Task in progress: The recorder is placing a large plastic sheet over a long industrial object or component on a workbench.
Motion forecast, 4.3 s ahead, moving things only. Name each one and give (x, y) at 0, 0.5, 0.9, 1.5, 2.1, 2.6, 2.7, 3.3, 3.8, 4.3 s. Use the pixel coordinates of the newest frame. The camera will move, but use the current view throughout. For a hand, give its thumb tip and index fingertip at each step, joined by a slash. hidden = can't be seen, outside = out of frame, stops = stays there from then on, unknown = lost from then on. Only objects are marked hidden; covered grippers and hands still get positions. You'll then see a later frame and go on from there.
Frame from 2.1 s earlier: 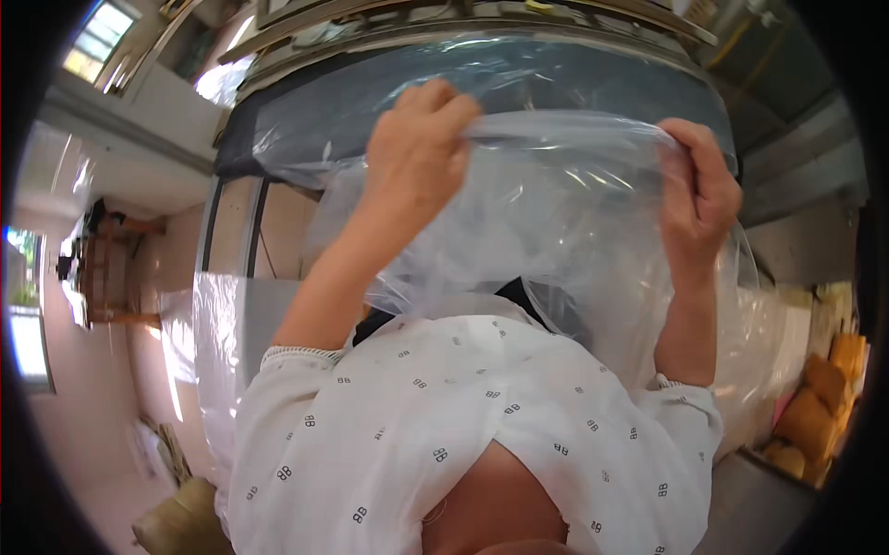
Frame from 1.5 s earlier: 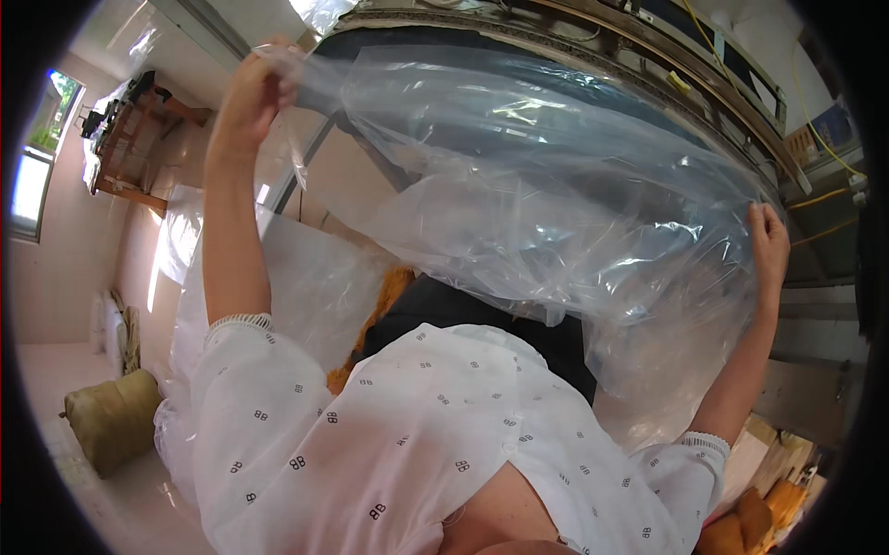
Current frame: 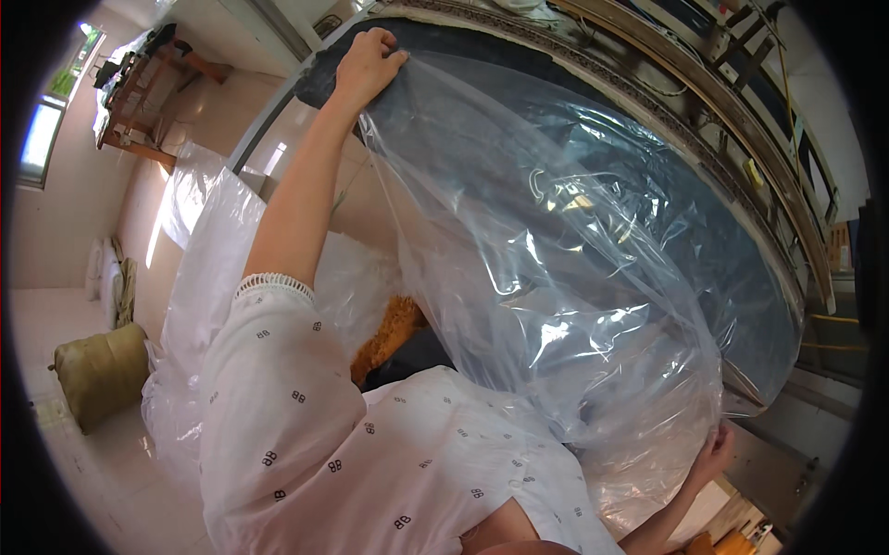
large clear plastic sheet: (556, 264) (592, 304) (611, 339) (621, 293) (597, 297) (652, 299) (651, 272) (620, 248) (626, 249) (636, 255)
left hand: (403, 54)/(395, 51) (374, 43)/(369, 46) (307, 40)/(303, 41) (297, 42)/(293, 43) (185, 87)/(186, 88) (194, 69)/(201, 63) (252, 14)/(266, 12) outside outside outside/(353, 3)
right hand: (718, 429)/(719, 428) (692, 476)/(691, 473) (669, 481)/(671, 481) (801, 313)/(799, 313) (767, 292)/(768, 293) (830, 300)/(827, 294) (845, 326)/(843, 320) (800, 305)/(799, 304) (802, 303)/(803, 314) (811, 311)/(803, 313)

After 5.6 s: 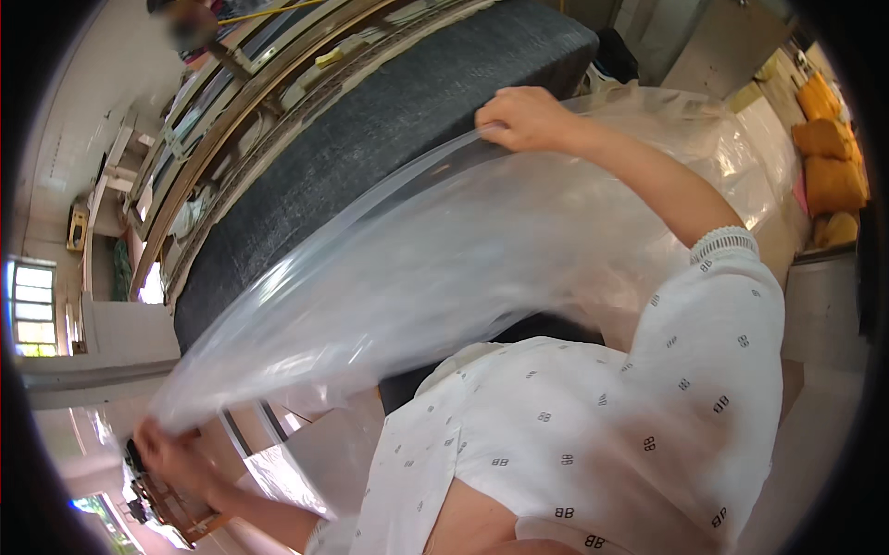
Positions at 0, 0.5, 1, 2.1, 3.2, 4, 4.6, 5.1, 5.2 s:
large clear plastic sheet: (444, 250) (492, 275) (509, 211) (389, 277) (481, 223) (455, 250) (474, 227) (425, 244) (432, 237)
left hand: (146, 424)/(148, 417) (121, 388)/(119, 389) (172, 298)/(171, 305) (177, 316)/(178, 321) (174, 314)/(170, 324) (169, 311)/(167, 321) (176, 294)/(176, 296) (176, 308)/(174, 312) (174, 306)/(173, 310)
right hand: (491, 129)/(497, 131) (692, 214)/(691, 210) (739, 9)/(734, 17) (316, 168)/(299, 142) unknown

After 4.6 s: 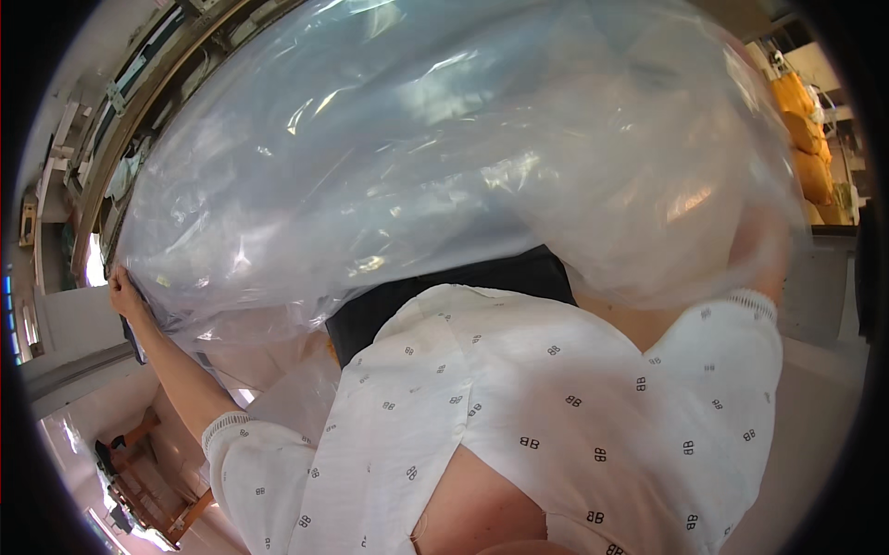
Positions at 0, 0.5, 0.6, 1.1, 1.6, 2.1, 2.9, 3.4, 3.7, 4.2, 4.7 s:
large clear plastic sheet: (444, 160) (386, 183) (387, 186) (376, 189) (384, 149) (377, 147) (360, 179) (307, 159) (310, 166) (315, 148) (315, 142)
left hand: (122, 261)/(122, 264) (122, 277)/(121, 283) (120, 275)/(120, 280) (120, 289)/(120, 292) (124, 285)/(126, 288) (134, 330)/(134, 334) (131, 436)/(129, 434) (120, 425)/(117, 417) (114, 304)/(116, 305) (108, 274)/(110, 280) (102, 302)/(108, 297)
right hand: (666, 27)/(673, 26) (515, 133)/(527, 103) (524, 139)/(534, 117) (519, 103)/(531, 90) outside outside outside outside outside outside outside

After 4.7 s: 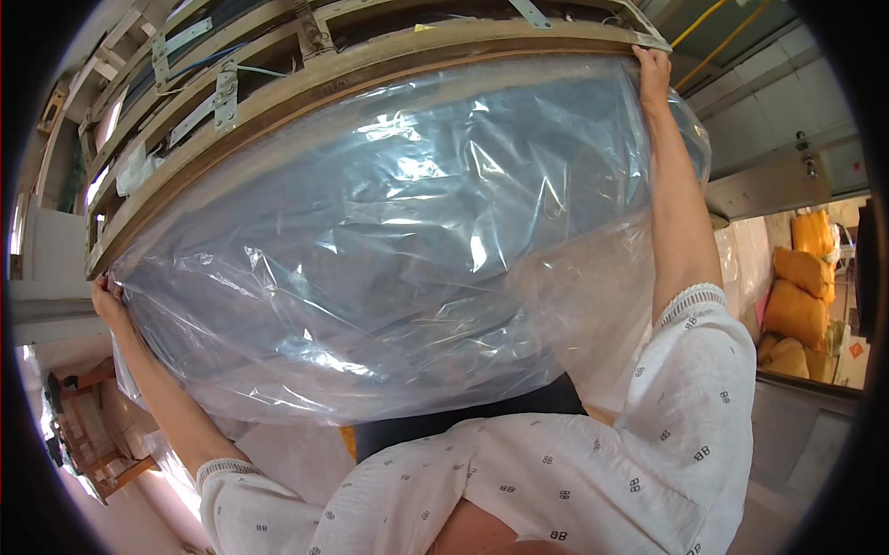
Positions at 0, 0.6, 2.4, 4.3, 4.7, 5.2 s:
large clear plastic sheet: (403, 243) (413, 274) (564, 341) (462, 348) (440, 303) (472, 324)
left hand: (94, 279)/(102, 274) (65, 360)/(72, 360) (133, 298)/(135, 299) (144, 313)/(144, 308) (134, 319)/(133, 315) (133, 324)/(132, 321)
right hand: (633, 48)/(642, 57) (624, 119)/(628, 130) (807, 178)/(809, 174) (650, 283)/(621, 274) (615, 276)/(626, 233) (630, 216)/(622, 213)

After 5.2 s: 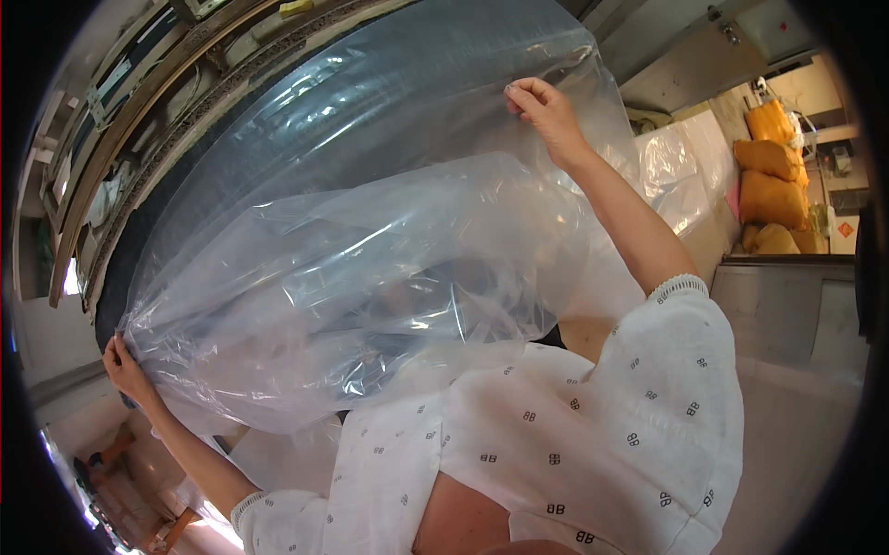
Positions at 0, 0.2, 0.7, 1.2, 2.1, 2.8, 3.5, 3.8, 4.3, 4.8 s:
large clear plastic sheet: (389, 229) (370, 221) (362, 233) (321, 221) (325, 184) (310, 191) (356, 271) (405, 256) (437, 203) (432, 187)
left hand: (115, 337)/(115, 337) (117, 339)/(115, 337) (128, 439)/(130, 438) (83, 360)/(82, 352) (94, 271)/(96, 275) (75, 316)/(78, 316) (154, 507)/(144, 507) (239, 200)/(236, 166) (388, 95)/(395, 66) (241, 120)/(243, 111)
right hand: (512, 89)/(508, 92) (491, 32)/(495, 36) (424, 16)/(432, 14) outside outside outside (373, 127)/(351, 108) (405, 133)/(378, 89) (458, 121)/(400, 90) (443, 73)/(424, 68)

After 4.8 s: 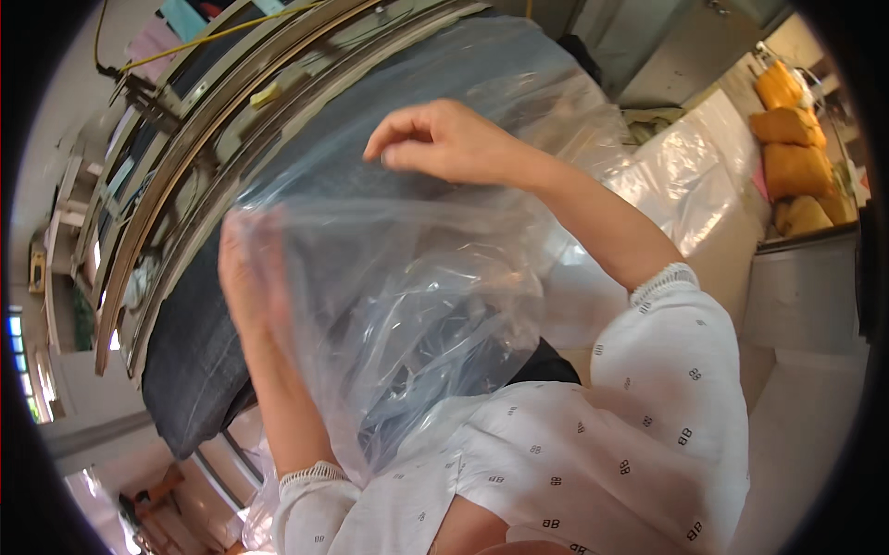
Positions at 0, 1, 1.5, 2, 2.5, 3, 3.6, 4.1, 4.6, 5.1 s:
large clear plastic sheet: (424, 257) (389, 258) (322, 329) (309, 327) (317, 302) (297, 420) (397, 308) (388, 291) (371, 314) (359, 329)
left hand: (232, 224)/(234, 211) (145, 420)/(145, 424) (148, 387)/(148, 389) (135, 366)/(137, 366) (136, 373)/(137, 372) (132, 364)/(135, 364) (142, 338)/(140, 338) (159, 497)/(161, 498) (171, 504)/(174, 506) (193, 540)/(193, 537)
right hand: (401, 152)/(384, 148) (566, 40)/(580, 39) (516, 7)/(519, 1) (150, 357)/(155, 357) (256, 430)/(249, 415) unknown

